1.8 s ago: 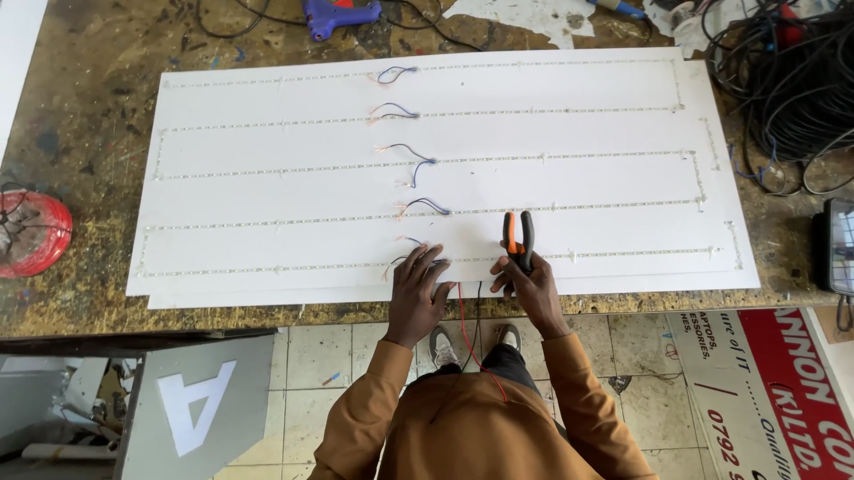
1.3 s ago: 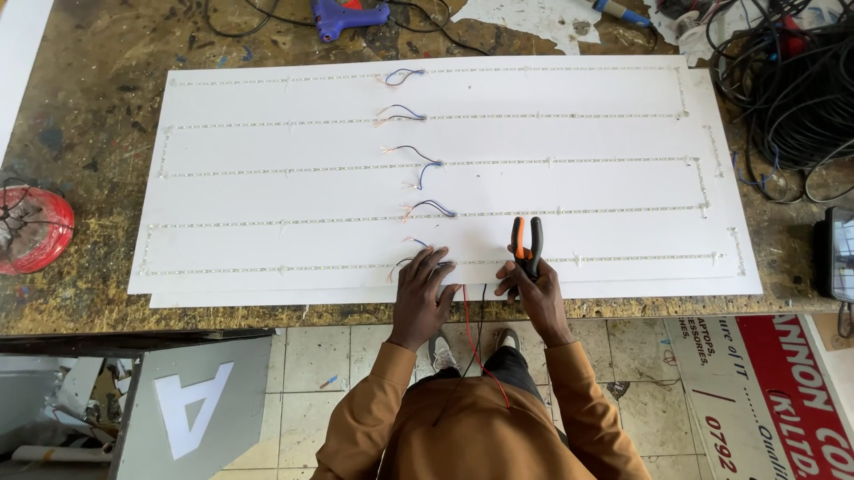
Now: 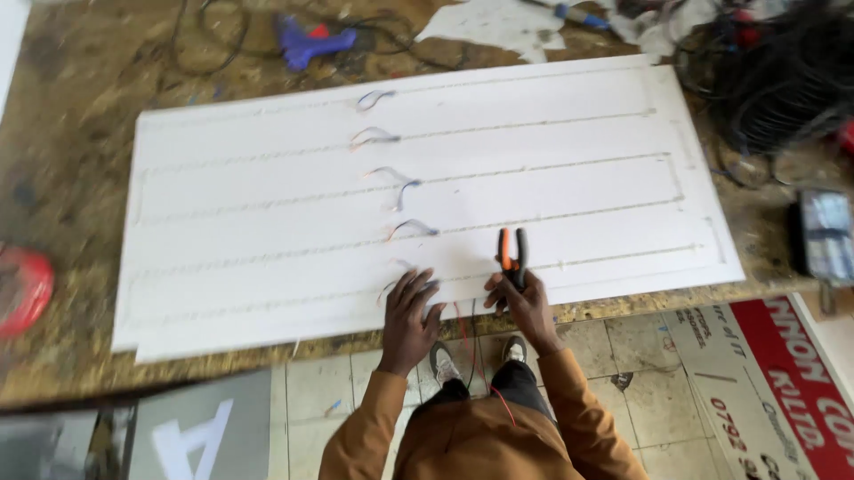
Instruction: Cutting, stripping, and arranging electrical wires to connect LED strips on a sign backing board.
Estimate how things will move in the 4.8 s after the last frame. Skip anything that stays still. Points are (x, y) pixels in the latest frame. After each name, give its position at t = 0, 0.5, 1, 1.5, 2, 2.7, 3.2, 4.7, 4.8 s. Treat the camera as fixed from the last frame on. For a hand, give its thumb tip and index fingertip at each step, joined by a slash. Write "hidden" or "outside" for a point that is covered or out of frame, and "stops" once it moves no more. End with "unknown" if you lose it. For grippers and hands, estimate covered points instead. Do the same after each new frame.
orange and black pliers: (512, 261) (555, 268) (614, 267) (658, 234) (593, 223) (619, 204) (617, 211) stops
black wire coil with red ties: hidden hidden hidden outside outside outside outside (690, 67) (692, 74)
small solder spool: hidden hidden hidden hidden hidden (657, 11) (657, 11) (621, 148) (607, 161)
left hand: (445, 302)/(441, 288) (437, 292)/(436, 287) (535, 283)/(526, 264) (629, 285)/(625, 261) (629, 260)/(607, 236) (652, 172)/(638, 152) (620, 66)/(617, 66) (651, 142)/(638, 127) (630, 158)/(624, 147)
right hand: (493, 269)/(487, 276) (546, 276)/(543, 267) (613, 276)/(601, 275) (671, 251)/(657, 231) (615, 239)/(605, 204) (644, 193)/(635, 189) (655, 77)/(647, 80) (718, 81)/(719, 47) (716, 92)/(708, 81)

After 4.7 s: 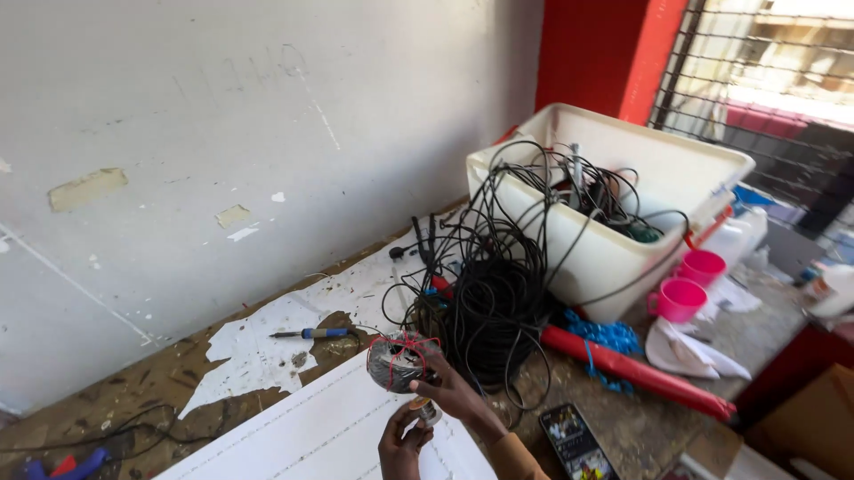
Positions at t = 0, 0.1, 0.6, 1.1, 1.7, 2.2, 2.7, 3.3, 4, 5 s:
black wire coil with red ties: (402, 363) (409, 365) (426, 412) (412, 421) outside outside outside outside outside outside
small solder spool: (424, 413) (422, 427) (407, 377) (422, 343) stops
length of black wire: hidden hidden (304, 436) (320, 477) outside outside outside outside outside outside
left hand: (422, 419)/(413, 403) (416, 437)/(412, 425) (406, 397)/(397, 382) (379, 472)/(382, 465) outside outside outside outside outside outside
right hand: (409, 382)/(407, 347) (416, 387)/(416, 371) (424, 452)/(424, 444) (439, 453)/(443, 448) outside outside outside outside outside outside

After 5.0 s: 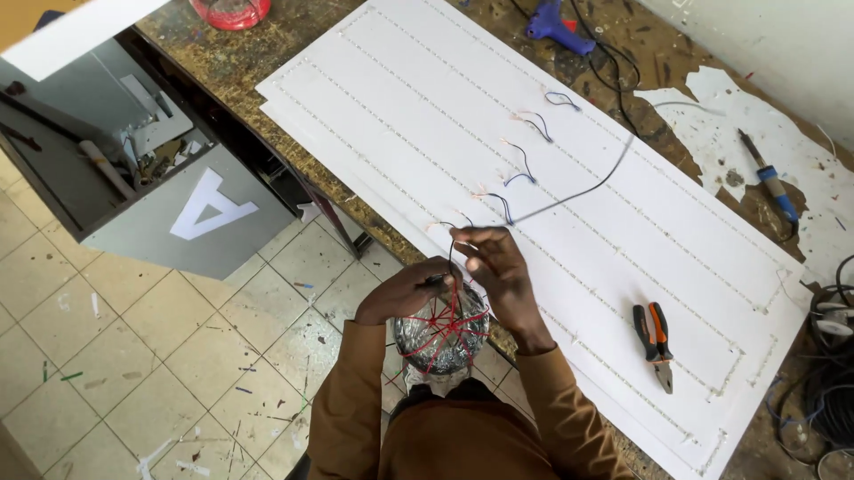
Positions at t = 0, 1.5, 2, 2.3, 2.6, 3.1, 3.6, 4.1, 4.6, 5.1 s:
black wire coil with red ties: (442, 327) (421, 358) (408, 355) (397, 342) (368, 313) (352, 326) (343, 307) (332, 357) (345, 376) (372, 344)
length of black wire: (574, 197) (524, 200) (512, 219) (531, 198) (504, 220) (462, 229) (471, 217) (479, 236) (502, 236) (505, 211)
left hand: (455, 280)/(464, 286) (447, 308)/(446, 305) (430, 307)/(430, 310) (407, 298)/(409, 298) (367, 273)/(366, 277) (345, 295)/(345, 294) (334, 282)/(336, 278) (333, 309)/(343, 314) (359, 330)/(355, 338) (392, 291)/(394, 297)
right hand: (469, 260)/(472, 242) (513, 203)/(532, 188) (511, 207)/(539, 179) (565, 174)/(554, 161) (555, 184)/(549, 172) (513, 184)/(503, 201) (559, 180)/(556, 185) (591, 158)/(589, 152) (603, 161)/(609, 156) (587, 159)/(596, 156)

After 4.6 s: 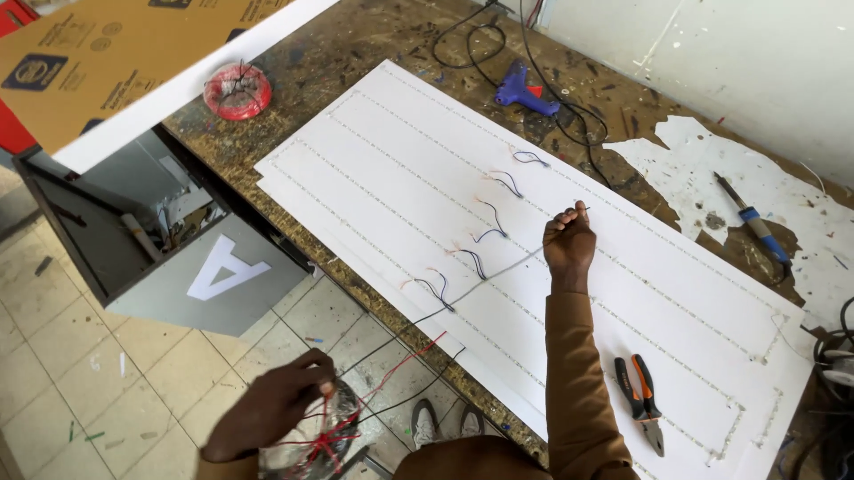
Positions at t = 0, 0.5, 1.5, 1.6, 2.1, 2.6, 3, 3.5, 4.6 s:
black wire coil with red ties: (315, 432) (354, 399) (372, 413) (374, 412) (373, 407) stops
length of black wire: (474, 287) (482, 262) (476, 246) (476, 245) (473, 244) (463, 257) stops
left hand: (331, 385)/(327, 393) (375, 344)/(377, 350) (389, 356)/(387, 370) (392, 354)/(392, 369) (388, 352)/(390, 367) (389, 351)/(396, 357) (384, 349)/(397, 353) stops
right hand: (575, 209)/(579, 204) (559, 208)/(571, 204) (502, 204)/(514, 203) (506, 205)/(508, 206) (499, 210)/(509, 203) (498, 219)/(509, 206) stops

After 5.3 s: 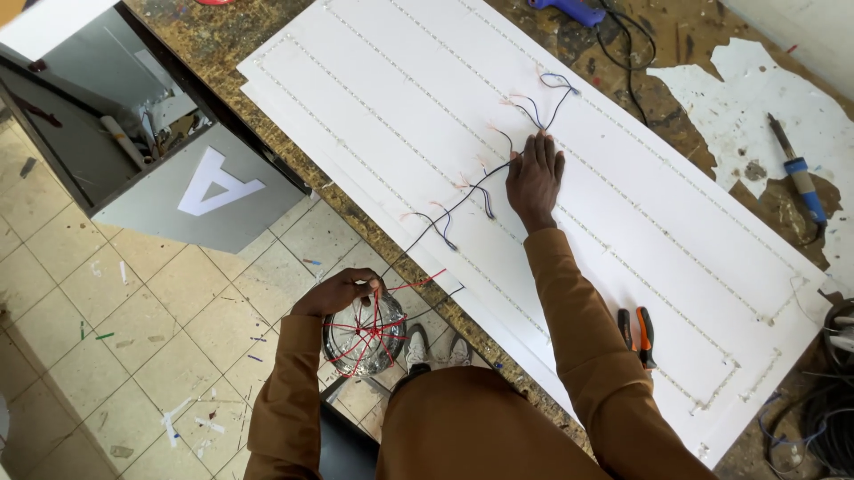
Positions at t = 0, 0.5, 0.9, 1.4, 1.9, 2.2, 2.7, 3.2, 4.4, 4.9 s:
orange and black pliers: (640, 339) (640, 339) (640, 339) (608, 313) (460, 272) (432, 279) (415, 292) (466, 302) (415, 273) (413, 269)
black wire coil with red ties: (364, 332) (365, 333) (358, 331) (362, 325) (384, 323) (392, 320) (398, 319) (398, 313) stops
length of black wire: (476, 185) (476, 187) (513, 220) (503, 211) (535, 193) (534, 178) (543, 197) (531, 185) (515, 169) (521, 175)
left hand: (378, 279)/(383, 291) (385, 283)/(382, 296) (380, 287)/(383, 297) (383, 280)/(383, 291) (398, 274)/(403, 270) (405, 269)/(411, 265) (400, 273)/(409, 264) (405, 259)/(413, 258) (408, 261)/(416, 267) (404, 262)/(403, 255)
right hand: (515, 150)/(529, 135) (526, 143)/(548, 125) (595, 228)/(627, 205) (585, 297)/(605, 272) (505, 256)/(499, 258) (474, 271)/(467, 273) (422, 315)/(424, 269) (470, 285)/(450, 255) (415, 281)/(416, 258) (411, 282)/(415, 263)

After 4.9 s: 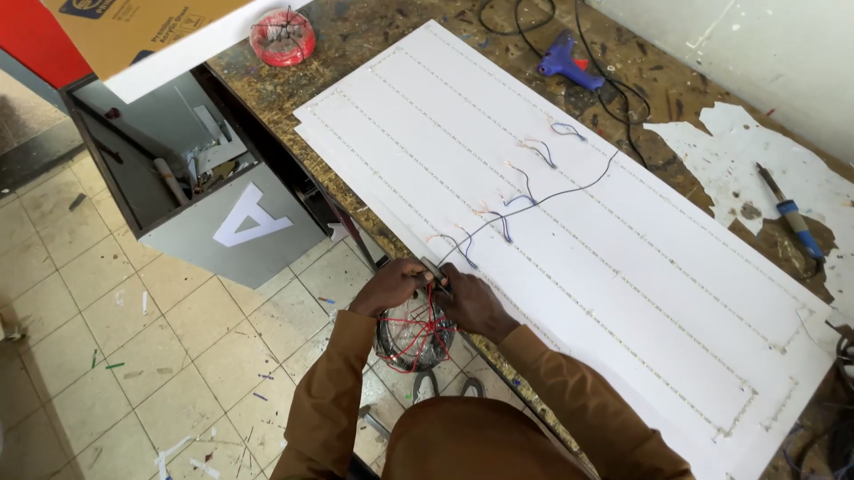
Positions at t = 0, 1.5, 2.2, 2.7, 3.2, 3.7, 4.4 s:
orange and black pliers: (438, 280) (392, 285) (364, 210) (350, 43) (307, 89) (272, 65) (273, 96)
black wire coil with red ties: (414, 329) (295, 296) (344, 200) (379, 23) outside stops
red wire coil with black ties: (283, 39) (283, 39) (283, 39) (283, 39) (287, 40) (280, 21) (285, 62)
length of black wire: (536, 204) (521, 177) stops
left hand: (430, 274)/(427, 272) (227, 252)/(246, 256) (285, 121)/(297, 119) (288, 77)/(300, 81) (288, 46)/(287, 34) (279, 29)/(281, 8) (263, 51)/(288, 41)
right hand: (434, 296)/(438, 279) (385, 293)/(384, 272) (357, 195)/(365, 192) (354, 39)/(376, 44) (314, 91)/(324, 92) (287, 60)/(307, 64) (287, 105)/(304, 100)

